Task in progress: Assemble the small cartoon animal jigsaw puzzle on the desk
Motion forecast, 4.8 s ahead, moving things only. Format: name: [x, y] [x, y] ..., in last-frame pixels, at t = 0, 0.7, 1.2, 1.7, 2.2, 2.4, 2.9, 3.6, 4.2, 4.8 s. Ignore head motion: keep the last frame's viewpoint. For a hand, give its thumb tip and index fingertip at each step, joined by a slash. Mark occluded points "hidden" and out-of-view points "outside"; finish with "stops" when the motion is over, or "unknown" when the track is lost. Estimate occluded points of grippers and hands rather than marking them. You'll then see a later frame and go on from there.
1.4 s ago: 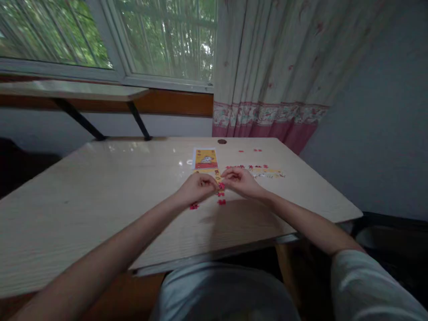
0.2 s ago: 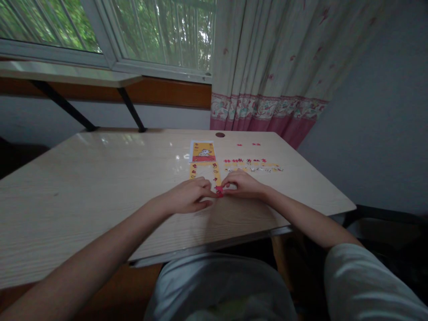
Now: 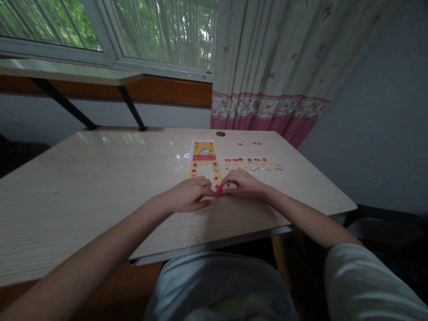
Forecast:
left hand: [210, 202]/[219, 199] [210, 203]/[220, 199] [209, 200]/[217, 195] [210, 201]/[217, 195] [210, 201]/[217, 196] [210, 201]/[217, 195] [210, 201]/[217, 195] [197, 188]/[201, 180] [191, 195]/[198, 177] [192, 190]/[197, 177]

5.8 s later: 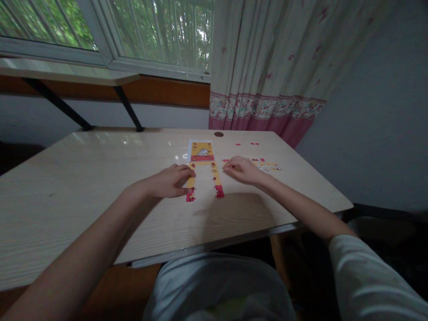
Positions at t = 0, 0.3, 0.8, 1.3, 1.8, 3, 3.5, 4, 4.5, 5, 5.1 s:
red jigsaw piece: [238, 144] [238, 144] [238, 144] [233, 148] [229, 151] [205, 174] [205, 173] [208, 176] [206, 176] [205, 187] [202, 194]
red jigsaw piece: [257, 144] [251, 146] [241, 151] [235, 154] stops
red jigsaw piece: [253, 144] [253, 143] [237, 151] [232, 153] stops
left hand: [190, 190]/[194, 178] [189, 190]/[194, 178] [189, 190]/[194, 178] [189, 190]/[195, 178] [190, 190]/[195, 179] [201, 176]/[202, 179] [204, 173]/[202, 176] [207, 176]/[204, 178] [206, 174]/[203, 176] [197, 184]/[199, 178] [191, 189]/[195, 174]
right hand: [226, 168]/[223, 170] [255, 143]/[251, 140] [239, 153]/[236, 152] unknown

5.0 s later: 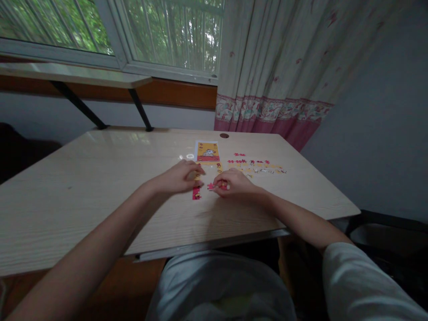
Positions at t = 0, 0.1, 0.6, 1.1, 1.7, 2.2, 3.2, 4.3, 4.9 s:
red jigsaw piece: [211, 186] [207, 193] [203, 196] stops
red jigsaw piece: [243, 154] [243, 154] [243, 154] [243, 154] [242, 154] [240, 151] [239, 151] [218, 177] [219, 180]
left hand: [203, 183]/[205, 177] [197, 187]/[201, 173] [195, 192]/[201, 169] [201, 194]/[207, 171] [202, 186]/[206, 169] [196, 178]/[203, 169] [197, 178]/[204, 169] [217, 176]/[216, 180] [214, 177]/[215, 181]
right hand: [214, 190]/[214, 187] [212, 195]/[211, 194] [207, 199]/[207, 196] [206, 199]/[206, 196] [241, 154]/[239, 154] [238, 156]/[237, 155] [238, 157]/[237, 156] [219, 177]/[219, 174] [220, 186]/[221, 181]

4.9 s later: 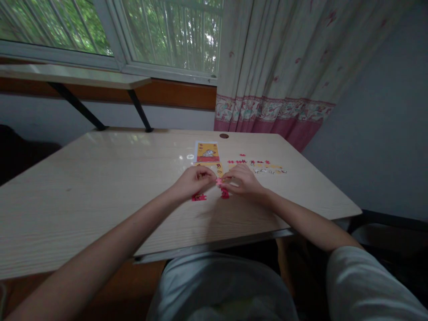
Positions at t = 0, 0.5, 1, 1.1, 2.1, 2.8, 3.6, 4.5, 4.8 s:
red jigsaw piece: [219, 181] [220, 196] stops
left hand: [214, 178]/[215, 181] [208, 197]/[218, 202] [207, 197]/[217, 201] [207, 197]/[217, 201] [207, 198]/[219, 201] [208, 198]/[219, 200] [194, 182]/[201, 179] [199, 183]/[204, 182] [200, 182]/[204, 182]
right hand: [220, 186]/[222, 182] [222, 200]/[221, 197] [222, 197]/[222, 197] [222, 197]/[222, 197] [224, 197]/[223, 196] [227, 187]/[226, 186] [245, 157]/[245, 157] [241, 158]/[241, 156] [240, 156]/[239, 156]

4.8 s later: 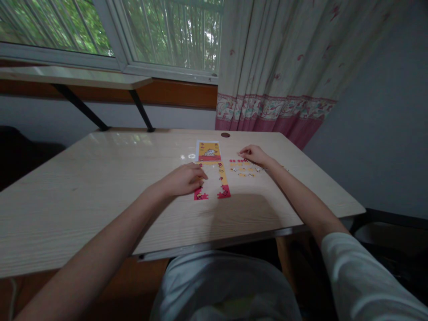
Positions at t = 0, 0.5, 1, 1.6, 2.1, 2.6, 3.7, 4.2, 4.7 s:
red jigsaw piece: [240, 154] [237, 155] [232, 156] [216, 173] [215, 172] [222, 168] [213, 197] stops
left hand: [201, 181]/[206, 181] [201, 181]/[206, 181] [203, 179]/[209, 179] [211, 174]/[210, 178] [213, 171]/[209, 175] [200, 185]/[200, 162] [209, 197]/[211, 171] stops
right hand: [241, 155]/[240, 155] [237, 156]/[237, 156] [233, 158]/[233, 157] [218, 174]/[217, 172] [221, 172]/[220, 173] [227, 170]/[228, 171] [220, 196]/[220, 196] [222, 195]/[220, 195] [219, 198]/[215, 197]

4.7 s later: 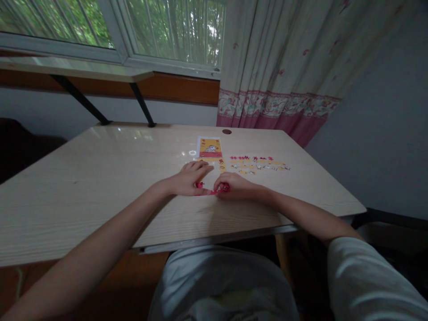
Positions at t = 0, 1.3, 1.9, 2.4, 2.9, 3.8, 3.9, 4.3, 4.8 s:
left hand: [211, 194]/[213, 169] [213, 194]/[213, 167] [206, 184]/[204, 160] [205, 187]/[204, 164] [215, 176]/[215, 162] [200, 175]/[204, 172] [201, 176]/[203, 176] [201, 180]/[203, 178] [202, 183]/[204, 175]
right hand: [220, 194]/[216, 193] [225, 191]/[222, 195] [224, 175]/[220, 168] [221, 183]/[220, 168] [214, 175]/[213, 161] [224, 175]/[221, 167] [224, 176]/[222, 170] [223, 182]/[222, 176] [222, 184]/[221, 174]

